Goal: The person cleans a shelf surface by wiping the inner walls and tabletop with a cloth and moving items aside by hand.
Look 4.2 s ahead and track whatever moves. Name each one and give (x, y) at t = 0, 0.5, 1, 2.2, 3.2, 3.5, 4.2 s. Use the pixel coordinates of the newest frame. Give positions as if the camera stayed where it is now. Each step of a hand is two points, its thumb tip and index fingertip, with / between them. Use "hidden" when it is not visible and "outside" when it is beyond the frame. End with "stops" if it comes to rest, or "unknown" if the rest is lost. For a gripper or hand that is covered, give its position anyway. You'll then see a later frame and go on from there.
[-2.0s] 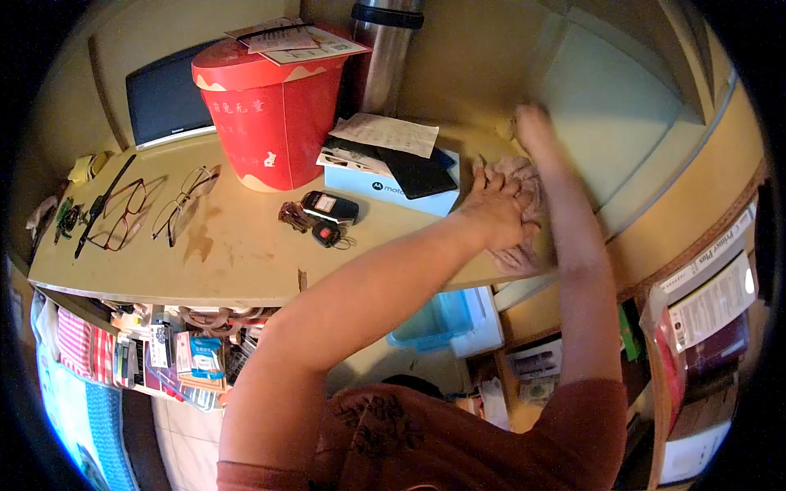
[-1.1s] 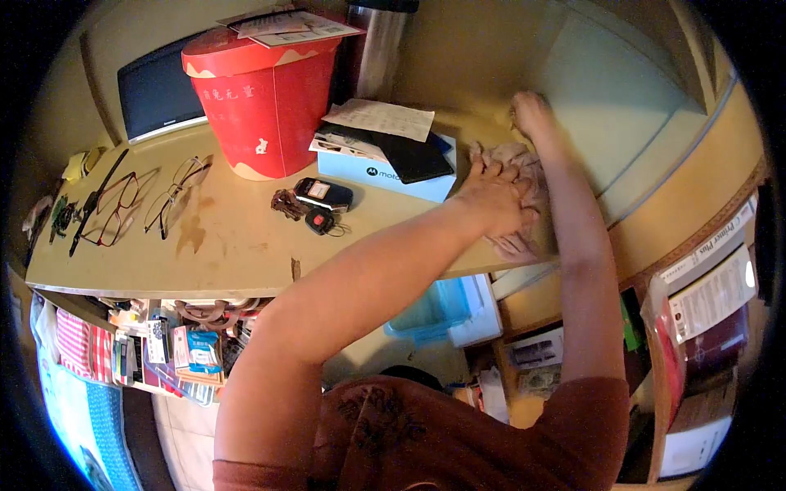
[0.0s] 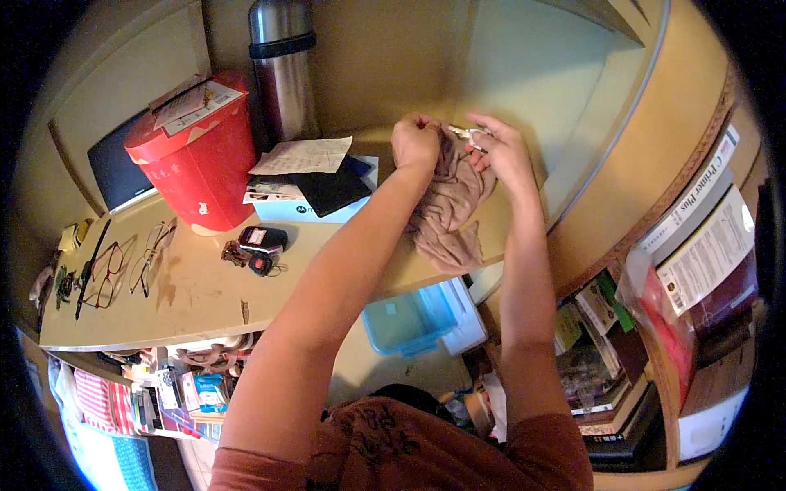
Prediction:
pinkish-brown cleaning cloth: (450, 203) (449, 208) (462, 191) (452, 173) (458, 176) (468, 186) (449, 165)
left hand: (432, 123)/(431, 125) (436, 137)/(442, 132) (474, 215)/(461, 180) (481, 221)/(459, 188) (483, 230)/(468, 216) (497, 251)/(484, 238) (486, 223)/(469, 205)
right hand: (474, 135)/(468, 116) (459, 138)/(451, 136) (472, 131)/(466, 124) (449, 117)/(451, 119) (467, 130)/(468, 129) (480, 142)/(481, 140) (443, 122)/(446, 122)

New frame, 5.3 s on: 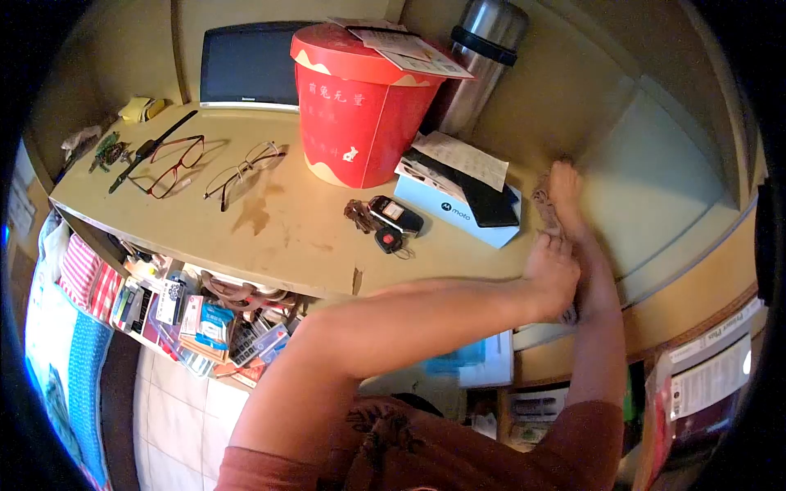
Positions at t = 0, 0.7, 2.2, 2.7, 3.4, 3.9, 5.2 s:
pinkish-brown cleaning cloth: (548, 218) (548, 220) (558, 233) (554, 229) (552, 225) (550, 229) (563, 235)
left hand: (562, 280)/(559, 267) (564, 281)/(561, 263) (566, 292)/(565, 275) (566, 288)/(563, 273) (565, 290)/(562, 273) (567, 289)/(564, 269) (567, 295)/(564, 283)
right hand: (554, 171)/(556, 173) (554, 168)/(555, 170) (577, 188)/(578, 194) (563, 183)/(564, 187) (567, 184)/(565, 188) (561, 183)/(561, 183) (574, 192)/(575, 193)

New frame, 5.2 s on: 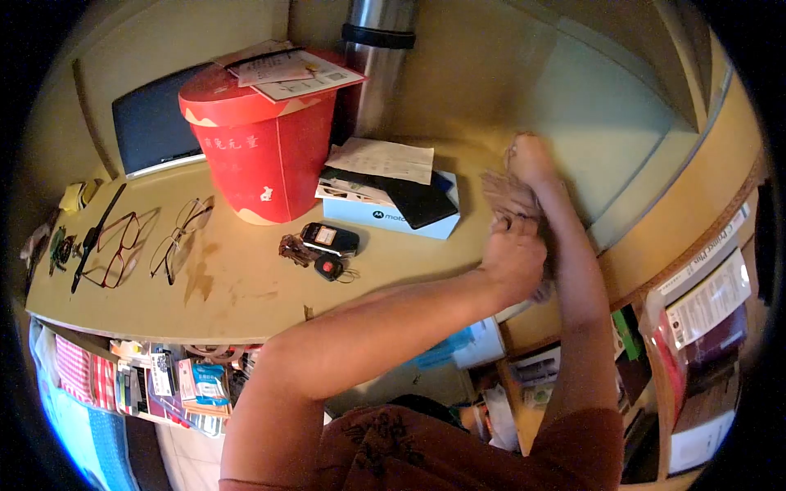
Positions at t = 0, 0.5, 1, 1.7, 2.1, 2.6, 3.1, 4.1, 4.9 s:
pinkish-brown cleaning cloth: (512, 201) (519, 203) (522, 205) (508, 191) (469, 160) (482, 185) (573, 128) (547, 205) (547, 207)
key with white label: hidden (484, 164) (252, 296) (268, 275) stops
left hand: (531, 262)/(525, 250) (532, 268)/(527, 250) (549, 320)/(550, 308) (555, 260)/(563, 248) (555, 256)/(557, 248) (559, 267)/(565, 261) (537, 261)/(536, 256) (528, 266)/(533, 254) (533, 230)/(534, 212)
right hand: (514, 154)/(516, 154) (475, 152)/(470, 157) (256, 286)/(253, 284) (496, 206)/(490, 188) (459, 159)/(460, 147) (477, 172)/(477, 158) (575, 116)/(582, 77) (563, 221)/(569, 211) (547, 216)/(548, 189)

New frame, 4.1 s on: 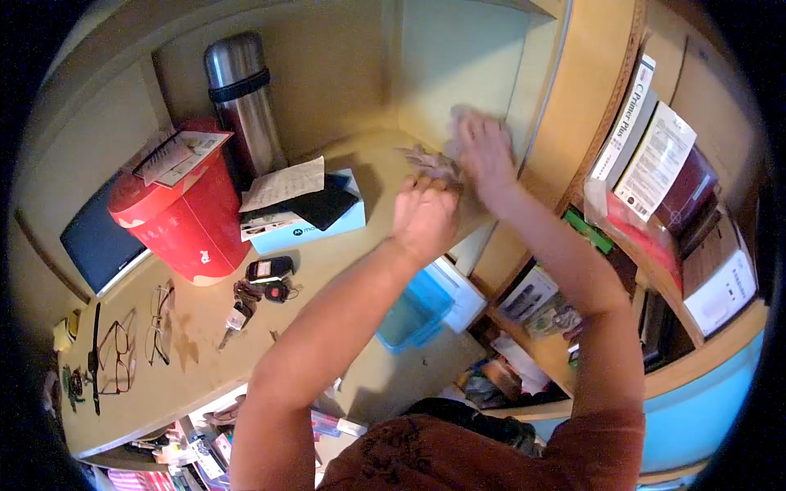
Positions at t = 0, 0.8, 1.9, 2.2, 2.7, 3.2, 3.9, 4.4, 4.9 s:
pinkish-brown cleaning cloth: (448, 153) (441, 157) (517, 91) (496, 165) (515, 109) (518, 81) (481, 167) (421, 169) (379, 40)
left hand: (449, 215)/(449, 202) (438, 181)/(433, 166) (522, 64)/(509, 46) (493, 155)/(488, 135) (511, 86)/(501, 68) (528, 43)/(514, 28) (462, 180)/(458, 161) (411, 208)/(419, 185) (420, 223)/(428, 207)
right hand: (469, 160)/(471, 149) (445, 164)/(435, 140) (465, 215)/(461, 210) (462, 221)/(456, 216) (468, 217)/(462, 213) (466, 218)/(461, 213) (480, 188)/(484, 173) (391, 192)/(382, 169) (379, 57)/(377, 32)

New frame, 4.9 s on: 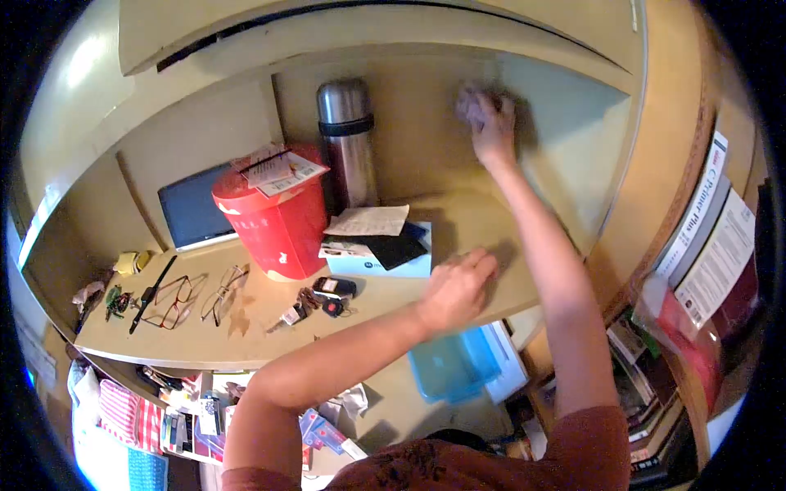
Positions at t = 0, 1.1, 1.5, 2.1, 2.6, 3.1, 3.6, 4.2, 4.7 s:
pinkish-brown cleaning cloth: (476, 104) (414, 159) (397, 66) (493, 68) (473, 107) (419, 175) (475, 184) (478, 245) (403, 315)
left hand: (476, 287)/(487, 274) (490, 281)/(488, 263) (493, 280)/(492, 261) (496, 283)/(495, 266) (495, 283)/(495, 265) (496, 280)/(496, 264) (500, 301)/(502, 289) (507, 379)/(512, 369) (456, 470)/(468, 463)
right hand: (475, 121)/(475, 96) (424, 179)/(399, 174) (405, 89)/(388, 64) (489, 83)/(481, 54) (473, 127)/(465, 105) (416, 201)/(400, 194) (459, 198)/(455, 192) (474, 260)/(467, 252) (406, 341)/(399, 325)

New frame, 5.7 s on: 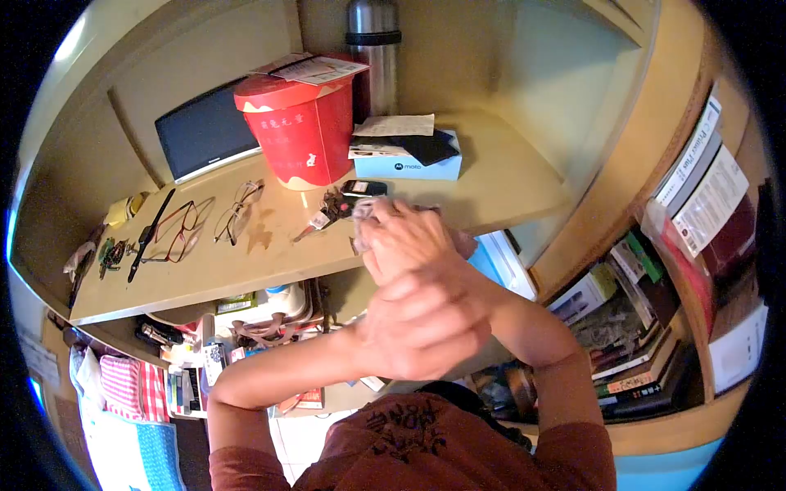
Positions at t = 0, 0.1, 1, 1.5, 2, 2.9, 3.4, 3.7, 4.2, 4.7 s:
pinkish-brown cleaning cloth: (387, 223) (359, 217) (404, 220) (408, 218) stops
steel thermos: (375, 59) (375, 59) (375, 59) (406, 57) (481, 65) (490, 60) stops
left hand: (461, 339)/(468, 330) (448, 317)/(459, 298) (413, 251)/(385, 182) (415, 250)/(388, 184) (419, 246)/(391, 188) stops
right hand: (371, 252)/(371, 224) (360, 246)/(359, 212) (377, 65)/(396, 48) (389, 73)/(398, 63) (472, 69)/(481, 62) (382, 131)/(396, 80) (391, 142)/(389, 107) (389, 137)/(385, 99) (398, 137)/(412, 104) (408, 140)/(416, 113)

